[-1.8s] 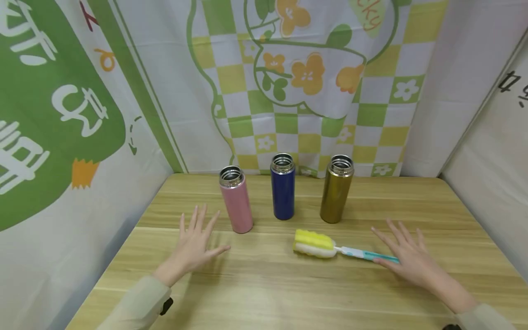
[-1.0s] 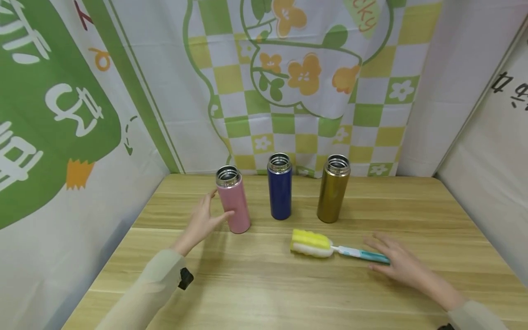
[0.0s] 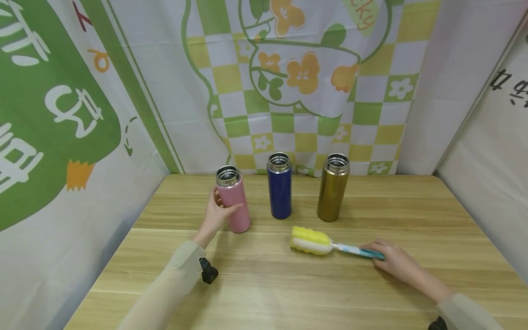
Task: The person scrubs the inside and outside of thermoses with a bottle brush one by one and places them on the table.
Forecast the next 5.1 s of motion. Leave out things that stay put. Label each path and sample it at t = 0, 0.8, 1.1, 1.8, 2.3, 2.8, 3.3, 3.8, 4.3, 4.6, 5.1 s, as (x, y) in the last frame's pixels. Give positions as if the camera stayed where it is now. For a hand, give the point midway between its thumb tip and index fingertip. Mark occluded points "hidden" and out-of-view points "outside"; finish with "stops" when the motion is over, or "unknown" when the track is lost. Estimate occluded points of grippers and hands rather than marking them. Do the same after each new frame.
pink thermos: (234, 201) (248, 215) (260, 223) (290, 242) (302, 249) (303, 249) (300, 244) stops
bottle brush with yellow sponge head and blue handle: (340, 247) (343, 238) (350, 238) (351, 223) (345, 213) (355, 185) (371, 156) (367, 148) (344, 145) (334, 143) (332, 142)
left hand: (227, 194) (240, 207) (252, 215) (282, 233) (295, 239) (296, 239) (292, 234) (290, 229) stops
right hand: (357, 251) (367, 243) (374, 241) (379, 217) (370, 195) (393, 160) (425, 125) (418, 101) (376, 79) (355, 79) (349, 73)

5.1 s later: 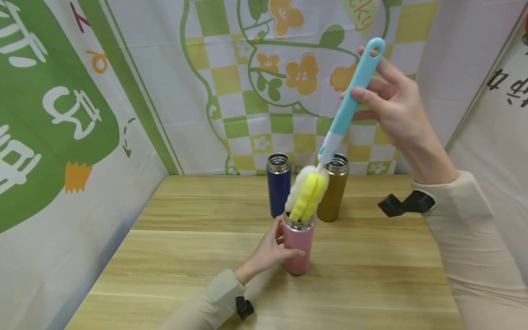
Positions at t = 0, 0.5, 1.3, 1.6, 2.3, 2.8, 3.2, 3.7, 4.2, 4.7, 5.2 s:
pink thermos: (298, 242) (298, 241) (298, 241) (298, 241) (299, 241) (298, 241) (295, 236) (283, 226) (278, 232) (276, 240) (273, 243)
bottle brush with yellow sponge head and blue handle: (332, 142) (312, 150) (304, 170) (305, 175) (303, 187) (302, 209) (305, 207) (314, 200) (320, 211) (336, 214) (356, 215)
left hand: (289, 230) (290, 229) (290, 230) (290, 230) (290, 230) (289, 232) (286, 228) (277, 224) (273, 232) (272, 239) (271, 243)
right hand: (348, 74) (311, 82) (295, 112) (297, 119) (294, 138) (293, 171) (307, 168) (338, 168) (351, 184) (374, 187) (398, 193)

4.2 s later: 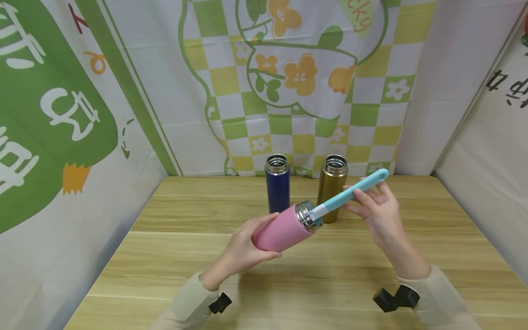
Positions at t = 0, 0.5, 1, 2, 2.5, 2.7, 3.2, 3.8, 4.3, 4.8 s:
pink thermos: (276, 234) (274, 242) (271, 245) (261, 248) (260, 248) (261, 248) (263, 251) (275, 251) (276, 250) (272, 250)
bottle brush with yellow sponge head and blue handle: (318, 213) (334, 215) (355, 217) (363, 216) (349, 216) (342, 217) (336, 223) (320, 231) (321, 229) (330, 226)
left hand: (272, 233) (271, 241) (269, 244) (260, 248) (261, 246) (261, 246) (263, 250) (272, 249) stops
right hand: (349, 186) (373, 188) (396, 194) (404, 195) (388, 193) (381, 195) (372, 199) (343, 214) (350, 211) (366, 200)

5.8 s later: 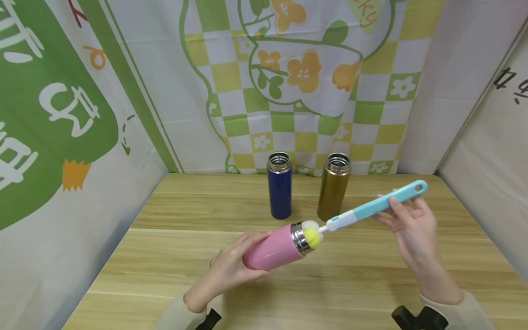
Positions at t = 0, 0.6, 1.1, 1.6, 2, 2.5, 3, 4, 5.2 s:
pink thermos: (264, 253) (271, 247) (277, 247) (274, 247) (271, 249) (268, 250) (261, 252) (271, 249) (266, 252)
bottle brush with yellow sponge head and blue handle: (343, 219) (329, 223) (320, 227) (319, 227) (326, 226) (336, 221) (339, 219) (316, 230) (318, 229)
left hand: (263, 251) (269, 247) (274, 247) (272, 247) (269, 248) (266, 249) (260, 251) (270, 249) (265, 251)
right hand: (382, 195) (363, 197) (343, 213) (349, 209) (363, 201) (373, 198) (378, 196) (336, 214) (351, 205)

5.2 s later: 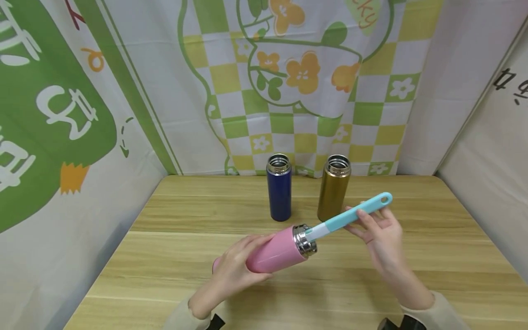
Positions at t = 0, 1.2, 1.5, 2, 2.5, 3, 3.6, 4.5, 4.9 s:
pink thermos: (266, 255) (260, 256) (258, 257) (255, 255) (253, 256) (248, 256) (243, 250) (250, 248) (257, 254)
bottle brush with yellow sponge head and blue handle: (318, 231) (342, 222) (348, 221) (352, 219) (357, 217) (370, 213) (378, 214) (365, 215) (362, 204)
left hand: (265, 254) (259, 256) (257, 256) (255, 255) (253, 256) (248, 255) (242, 248) (249, 249) (257, 254)
right hand: (352, 207) (380, 200) (385, 198) (391, 197) (396, 197) (411, 194) (420, 194) (400, 193) (401, 188)

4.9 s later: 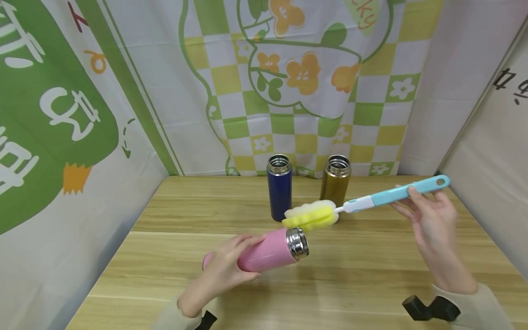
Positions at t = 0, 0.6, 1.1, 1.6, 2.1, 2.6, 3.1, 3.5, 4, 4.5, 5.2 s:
pink thermos: (257, 254) (258, 253) (251, 249) (251, 250) (256, 252) (265, 255) (271, 252) (275, 251) (278, 245) (274, 236) (278, 240)
bottle brush with yellow sponge head and blue handle: (361, 204) (360, 206) (361, 218) (371, 221) (369, 226) (363, 220) (357, 202) (352, 188) (347, 196) (338, 216) (333, 216)
left hand: (257, 254) (259, 254) (253, 248) (248, 243) (248, 239) (251, 236) (253, 230) (259, 228) (260, 223) (256, 214) (260, 217)
right hand: (400, 188) (402, 190) (399, 195) (405, 196) (398, 196) (395, 194) (393, 179) (388, 169) (380, 166) (365, 176) (355, 173)

